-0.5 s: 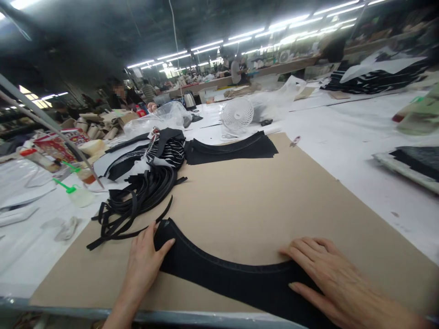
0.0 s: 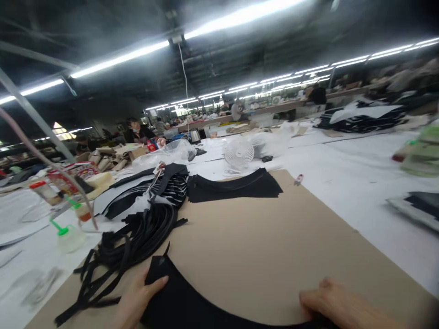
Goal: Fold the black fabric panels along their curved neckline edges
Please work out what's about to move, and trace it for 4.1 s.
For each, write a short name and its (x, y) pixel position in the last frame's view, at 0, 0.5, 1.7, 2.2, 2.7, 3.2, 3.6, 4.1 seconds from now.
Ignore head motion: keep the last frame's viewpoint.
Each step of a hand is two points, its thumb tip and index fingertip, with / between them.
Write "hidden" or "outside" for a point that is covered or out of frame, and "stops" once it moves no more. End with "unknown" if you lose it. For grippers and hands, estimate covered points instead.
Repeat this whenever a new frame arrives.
black curved fabric panel: (213, 320) (226, 189) (236, 188) stops
left hand: (174, 270)/(170, 268) (193, 186)/(189, 182) (403, 273)/(422, 266) unknown

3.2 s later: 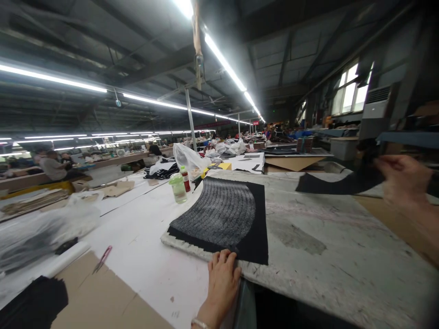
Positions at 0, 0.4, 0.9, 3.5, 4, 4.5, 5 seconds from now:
black curved fabric panel: (256, 237) (216, 291) hidden hidden hidden hidden hidden
left hand: (235, 268)/(238, 257) (181, 277)/(190, 276) unknown

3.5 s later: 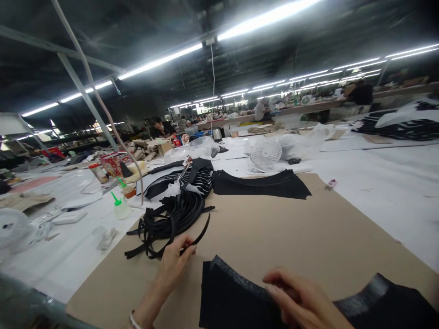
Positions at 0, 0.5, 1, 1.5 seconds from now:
black curved fabric panel: (302, 316) (252, 305) stops
narrow black fabric strip: (189, 246) (200, 252) (200, 248) (203, 241)
narrow black fabric strip: (165, 251) (162, 258) (157, 261) (155, 263)
left hand: (194, 246)/(195, 247) (197, 254)/(202, 254) (196, 250)/(199, 261) (196, 247)/(194, 256)
right hand: (255, 274)/(254, 286) (202, 236)/(204, 244) (201, 238)/(205, 250) (203, 237)/(205, 249)

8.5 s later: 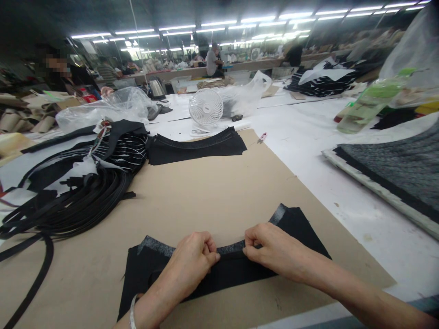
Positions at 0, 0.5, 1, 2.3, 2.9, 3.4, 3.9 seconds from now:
black curved fabric panel: (228, 271) (227, 271) (228, 267) (262, 259) (263, 259) (267, 260) (280, 254)
narrow black fabric strip: (230, 256) (230, 255) (230, 255) (232, 256) (232, 253) (236, 251) (241, 250)
left hand: (215, 256)/(215, 259) (214, 253)/(215, 258) (213, 254)/(213, 257) (231, 261)/(248, 251) (230, 260)/(250, 248) (234, 255)/(252, 248) (255, 250)/(266, 239)
right hand: (254, 249)/(256, 258) (255, 247)/(256, 256) (250, 243)/(255, 253) (279, 234)/(279, 237) (281, 235)/(281, 238) (273, 235)/(279, 224) (286, 220)/(284, 216)

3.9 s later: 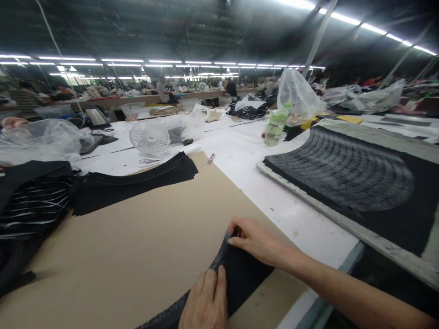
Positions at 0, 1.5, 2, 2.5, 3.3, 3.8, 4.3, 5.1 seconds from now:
black curved fabric panel: (230, 285) (229, 284) (230, 285) (230, 286) outside outside outside outside
narrow black fabric strip: (192, 298) (189, 302) (188, 302) (189, 303) (164, 326) outside outside outside
left hand: (210, 289)/(220, 269) (213, 287)/(222, 265) (213, 287)/(221, 265) (213, 288)/(222, 266) (216, 298)/(222, 264) outside/(218, 309) outside outside
right hand: (232, 241)/(230, 237) (236, 232)/(234, 233) (233, 231)/(235, 232) (236, 231)/(235, 233) (232, 232)/(232, 239) (219, 276)/(207, 275) outside outside

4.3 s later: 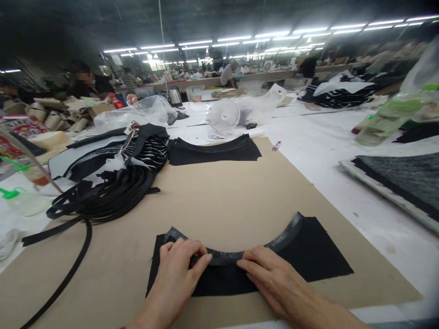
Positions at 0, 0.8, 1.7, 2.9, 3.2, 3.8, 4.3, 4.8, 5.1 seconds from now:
black curved fabric panel: (237, 277) (240, 275) (245, 271) (246, 270) (249, 273) (245, 270) stops
narrow black fabric strip: (232, 262) (233, 261) (248, 255) (248, 255) (245, 258) (241, 258) stops
left hand: (207, 252)/(208, 263) (198, 254)/(201, 256) (175, 243)/(178, 242) (173, 244)/(175, 241) (173, 245)/(173, 240) (168, 239)/(169, 241) (168, 239)/(168, 239) (156, 242)/(168, 238) (155, 250)/(170, 245)
right hand: (253, 272)/(236, 269) (249, 275)/(230, 267) (230, 277)/(206, 264) (222, 270)/(208, 265) (203, 270)/(184, 258) (196, 269)/(184, 260) (197, 267)/(183, 257) stops

